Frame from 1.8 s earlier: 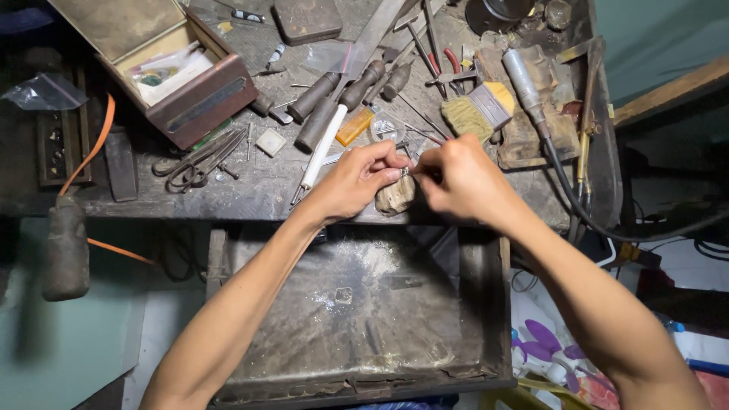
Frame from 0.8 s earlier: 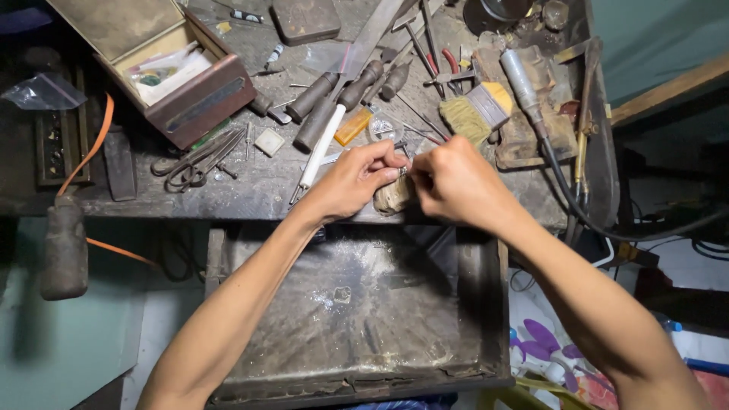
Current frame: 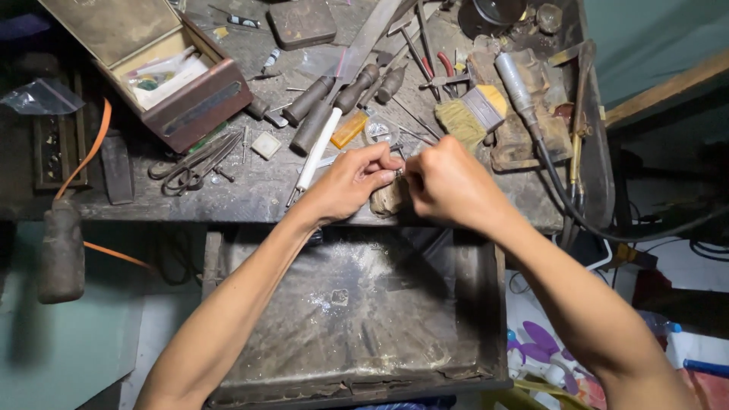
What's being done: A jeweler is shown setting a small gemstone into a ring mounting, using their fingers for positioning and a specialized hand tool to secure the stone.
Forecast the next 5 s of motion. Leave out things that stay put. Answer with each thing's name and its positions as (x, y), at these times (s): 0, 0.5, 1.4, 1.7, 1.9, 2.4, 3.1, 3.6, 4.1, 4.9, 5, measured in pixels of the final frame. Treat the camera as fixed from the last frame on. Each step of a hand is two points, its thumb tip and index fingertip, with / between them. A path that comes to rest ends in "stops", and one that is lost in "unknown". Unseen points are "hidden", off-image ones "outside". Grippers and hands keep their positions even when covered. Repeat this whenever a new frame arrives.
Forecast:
right hand: (416, 193)/(423, 195) (416, 189)/(422, 191) (415, 189)/(424, 193) (415, 191)/(422, 192) (415, 181)/(421, 183) (420, 186)/(410, 179) (418, 184)/(408, 176) (418, 183)/(408, 175) (418, 189)/(416, 188) (419, 188)/(422, 194) (419, 187)/(423, 191)

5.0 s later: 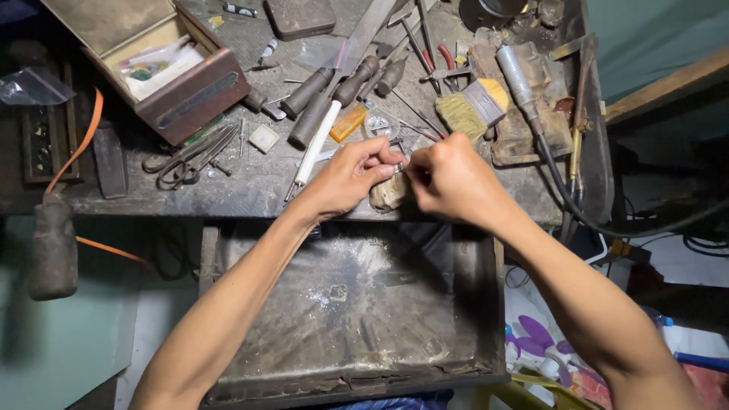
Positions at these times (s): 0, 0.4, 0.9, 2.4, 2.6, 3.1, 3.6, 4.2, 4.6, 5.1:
left hand: (393, 169)/(394, 164) (393, 168)/(393, 163) (392, 169)/(393, 164) (394, 169)/(395, 164) (393, 170)/(394, 164) (393, 169)/(399, 159) (392, 166)/(399, 151) (391, 166)/(399, 150) (395, 167)/(405, 153) (386, 153)/(403, 140)
right hand: (419, 182)/(423, 186) (419, 184)/(424, 187) (416, 180)/(420, 182) (416, 174)/(422, 180) (416, 179)/(416, 179) (417, 177)/(409, 166) stops

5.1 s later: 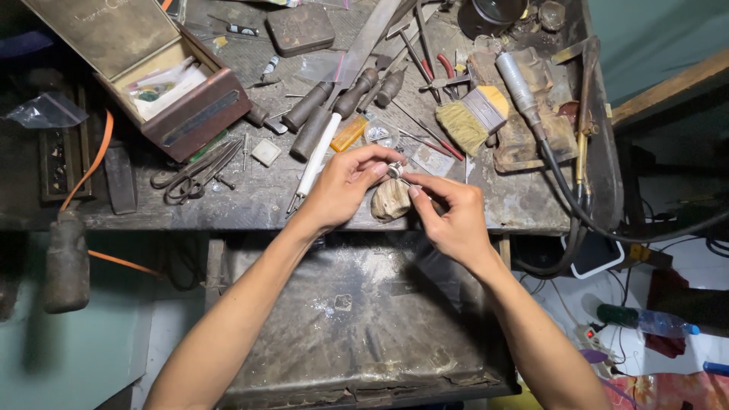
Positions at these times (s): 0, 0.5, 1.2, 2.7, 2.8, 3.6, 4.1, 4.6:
left hand: (384, 164)/(400, 150) (396, 179)/(402, 149) (395, 178)/(398, 170) (394, 181)/(397, 175) stops
right hand: (412, 188)/(403, 176) (410, 189)/(400, 178) (422, 193)/(410, 186) (420, 191)/(406, 182) (420, 189)/(407, 180) (416, 195)/(414, 196) stops

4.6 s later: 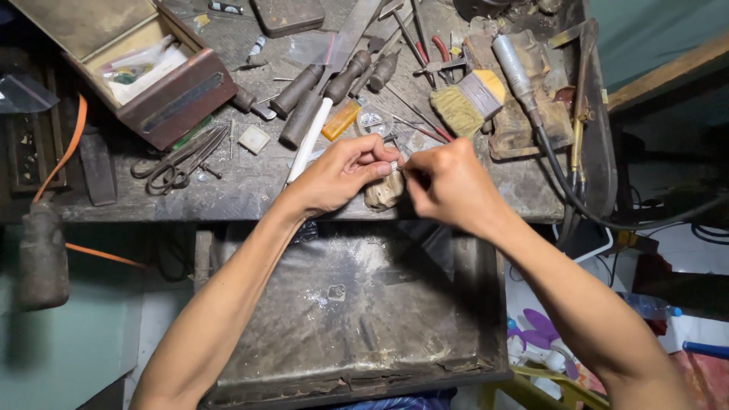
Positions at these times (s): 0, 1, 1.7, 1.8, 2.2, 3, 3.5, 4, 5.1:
right hand: (412, 182)/(413, 187) (416, 181)/(403, 173) (412, 179)/(411, 182) (415, 189)/(415, 190) (412, 181)/(410, 186) (412, 187)/(415, 190) (413, 184)/(410, 182) (414, 180)/(401, 172) (413, 178)/(400, 169)

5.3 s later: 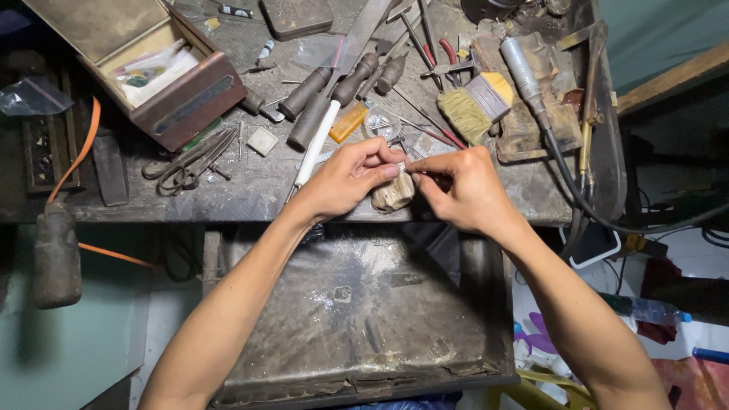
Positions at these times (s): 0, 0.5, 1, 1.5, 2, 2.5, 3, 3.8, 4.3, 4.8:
right hand: (420, 180)/(409, 174) (421, 186)/(419, 185) (419, 183)/(421, 186) (419, 185)/(421, 185) (420, 183)/(422, 184) (419, 179)/(422, 181) (421, 178)/(427, 179) (420, 183)/(424, 189) (424, 184)/(409, 174) (420, 183)/(407, 174)

